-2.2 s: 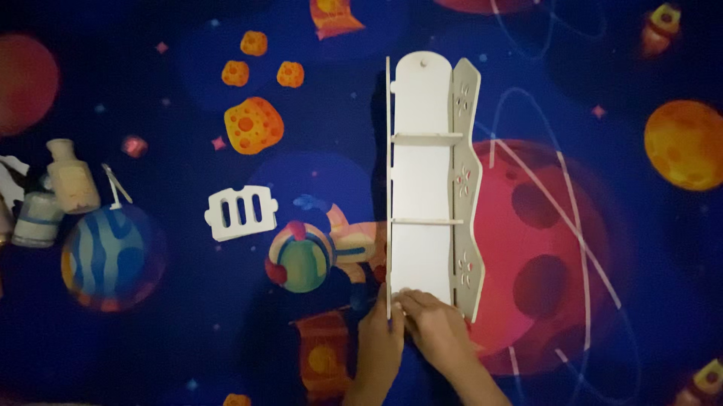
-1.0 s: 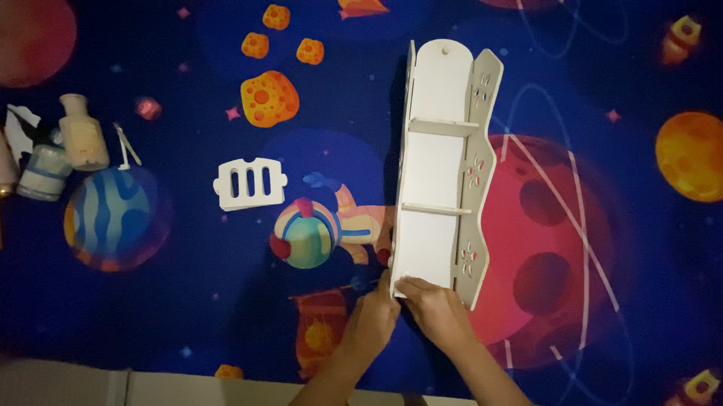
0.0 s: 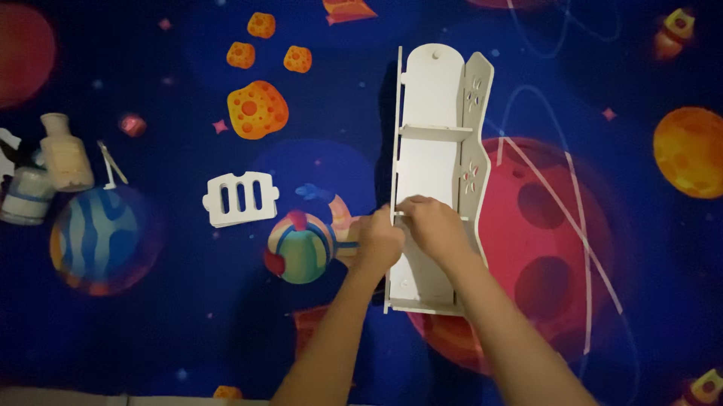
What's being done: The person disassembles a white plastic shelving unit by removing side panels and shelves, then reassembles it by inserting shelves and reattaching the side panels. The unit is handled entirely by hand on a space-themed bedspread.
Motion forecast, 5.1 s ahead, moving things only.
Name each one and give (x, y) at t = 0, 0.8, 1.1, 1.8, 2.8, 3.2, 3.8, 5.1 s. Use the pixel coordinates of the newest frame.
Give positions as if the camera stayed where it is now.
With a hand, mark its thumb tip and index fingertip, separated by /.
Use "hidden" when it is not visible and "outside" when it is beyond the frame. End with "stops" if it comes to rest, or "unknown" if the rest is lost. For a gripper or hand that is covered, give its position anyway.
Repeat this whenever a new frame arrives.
white side panel with flower cutouts: (394, 178) (392, 192) (392, 187) (392, 187) (393, 191) (396, 186) (395, 179) (393, 156)
left hand: (395, 224)/(394, 210) (398, 309)/(379, 280) (398, 320)/(392, 300) (392, 316)/(385, 292) (396, 318)/(386, 278) (394, 308)/(385, 276) (394, 305)/(384, 276) (389, 202)/(386, 198)
right hand: (405, 218)/(401, 211) (419, 322)/(401, 285) (405, 324)/(397, 305) (404, 324)/(396, 307) (399, 317)/(400, 309) (400, 314)/(397, 305) (400, 315)/(398, 303) (414, 215)/(408, 206)

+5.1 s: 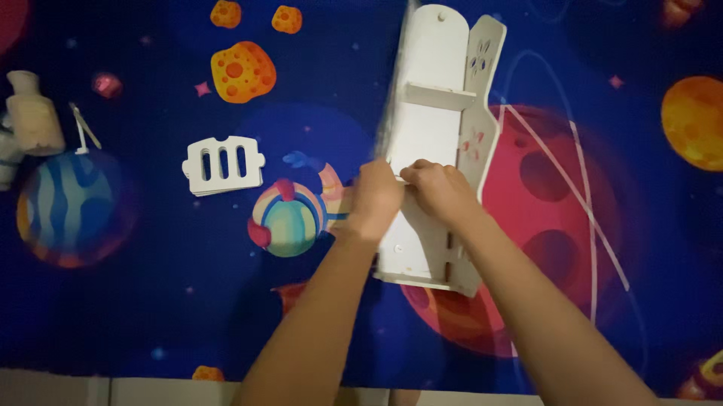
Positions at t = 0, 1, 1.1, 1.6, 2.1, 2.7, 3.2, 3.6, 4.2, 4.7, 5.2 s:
white side panel with flower cutouts: (392, 130) (400, 131) (429, 126) (622, 127) (601, 133) (632, 130) (640, 129) stops
white side panel with flower cutouts: (476, 152) (476, 152) (476, 152) (476, 152) (476, 152) (476, 152) (481, 161) (469, 160) (474, 158) (480, 163) (469, 171)
left hand: (388, 178)/(385, 174) (418, 193)/(393, 152) (454, 202)/(426, 145) (600, 188)/(596, 147) (594, 179)/(594, 147) (578, 130)/(586, 94) (401, 90)/(382, 77) (451, 99)/(462, 59) (458, 85)/(462, 57) (450, 88)/(457, 64) (457, 78)/(456, 63)
right hand: (415, 189)/(409, 180) (402, 164)/(403, 164) (442, 154)/(435, 153) (663, 135)/(652, 123) (623, 141)/(632, 149) (625, 124)/(633, 125) (479, 70)/(495, 70) (469, 66)/(480, 57) (474, 52)/(475, 57) (474, 62)/(470, 63) (463, 80)/(463, 86)

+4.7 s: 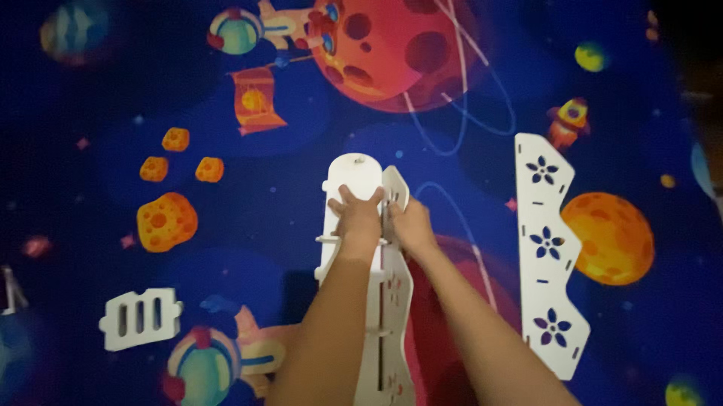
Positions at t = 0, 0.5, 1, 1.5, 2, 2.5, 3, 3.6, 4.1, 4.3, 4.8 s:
white side panel with flower cutouts: (395, 295) (396, 294) (391, 291) (400, 296) (403, 292) (404, 295) (397, 295) (401, 297) (421, 308) (411, 305) (418, 309)
left hand: (378, 212)/(385, 190) (382, 207)/(382, 191) (381, 209)/(387, 193) (375, 225)/(385, 193) (372, 231)/(382, 193) (376, 234)/(384, 191) (371, 228)/(385, 191) (378, 219)/(385, 192) (372, 245)/(376, 245) (368, 248)/(376, 244) (388, 306)/(392, 283)
right hand: (390, 198)/(392, 194) (391, 204)/(396, 206) (388, 203)/(393, 201) (397, 205)/(400, 201) (399, 204)/(395, 207) (402, 209)/(399, 212) (394, 206)/(398, 208) (399, 224)/(415, 222) (422, 250)/(417, 248) (416, 248)/(417, 245) (425, 297)/(439, 266)

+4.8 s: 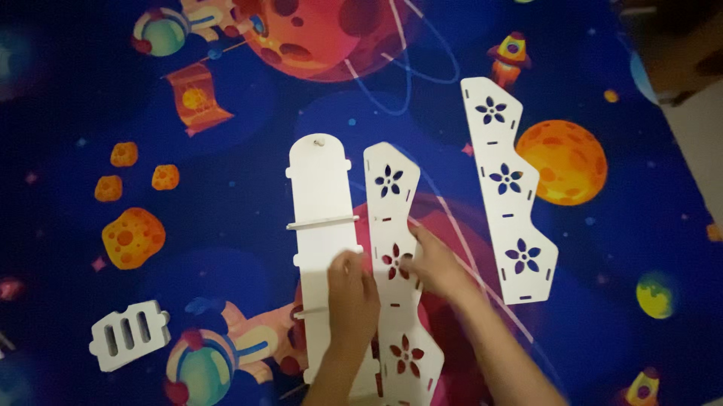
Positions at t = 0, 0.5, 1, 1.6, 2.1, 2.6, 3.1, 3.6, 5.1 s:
white side panel with flower cutouts: (396, 273) (469, 226) (502, 198) (499, 193) (496, 201) (510, 198) stops
left hand: (365, 276)/(364, 253) (459, 250)/(451, 233) (494, 224)/(476, 201) (493, 219)/(475, 191) (491, 221)/(470, 197) (299, 241)/(296, 224) (329, 242)/(309, 239) (330, 238)/(318, 244) (329, 238)/(319, 243)
right hand: (401, 260)/(409, 229) (487, 212)/(489, 188) (517, 187)/(525, 166) (513, 187)/(521, 171) (511, 190)/(526, 171) (410, 208)/(405, 196) (326, 232)/(327, 222) (332, 232)/(334, 227) (333, 234)/(331, 232)

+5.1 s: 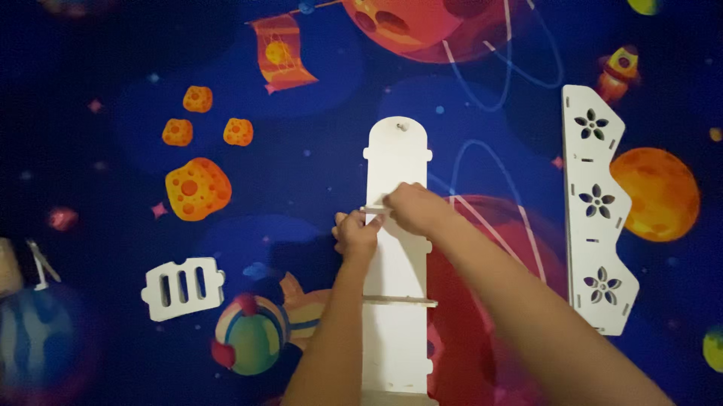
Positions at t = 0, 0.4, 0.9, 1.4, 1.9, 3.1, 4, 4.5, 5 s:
small white tabbed shelf: (393, 210) (391, 208) (389, 206) (390, 203) (343, 148) (285, 160) stops
small white tabbed shelf: (399, 301) (399, 301) (399, 301) (399, 301) (399, 301) (399, 301) (404, 243) (403, 245) (403, 249)
left hand: (383, 219)/(370, 223) (381, 217)/(370, 220) (380, 217)/(369, 219) (380, 219)/(368, 221) (311, 152)/(306, 139) (330, 249)/(332, 240) (392, 261)/(370, 229) (388, 266)/(377, 241) (390, 265)/(377, 240)
right hand: (397, 217)/(393, 214) (397, 213)/(392, 209) (404, 211)/(391, 201) (403, 208)/(400, 198) (354, 166)/(352, 155) (427, 217)/(422, 215) (393, 254)/(395, 242) stops

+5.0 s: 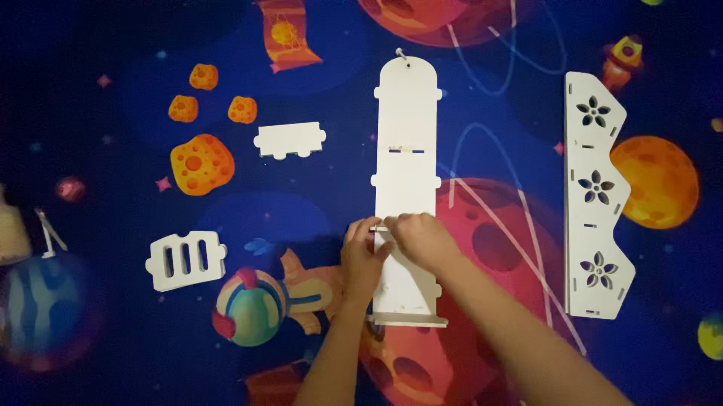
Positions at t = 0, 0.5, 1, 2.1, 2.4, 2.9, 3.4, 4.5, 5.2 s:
small white tabbed shelf: (406, 229) (405, 228) (405, 225) (406, 226) (407, 227) (404, 229) (405, 227) (405, 226) (407, 208)
right hand: (394, 232)/(392, 222) (396, 235)/(396, 224) (407, 236)/(402, 225) (435, 229)/(424, 217) (442, 232)/(433, 224) (438, 233)/(433, 224) (415, 233)/(409, 223) (392, 235)/(393, 227) (420, 221)/(417, 211)

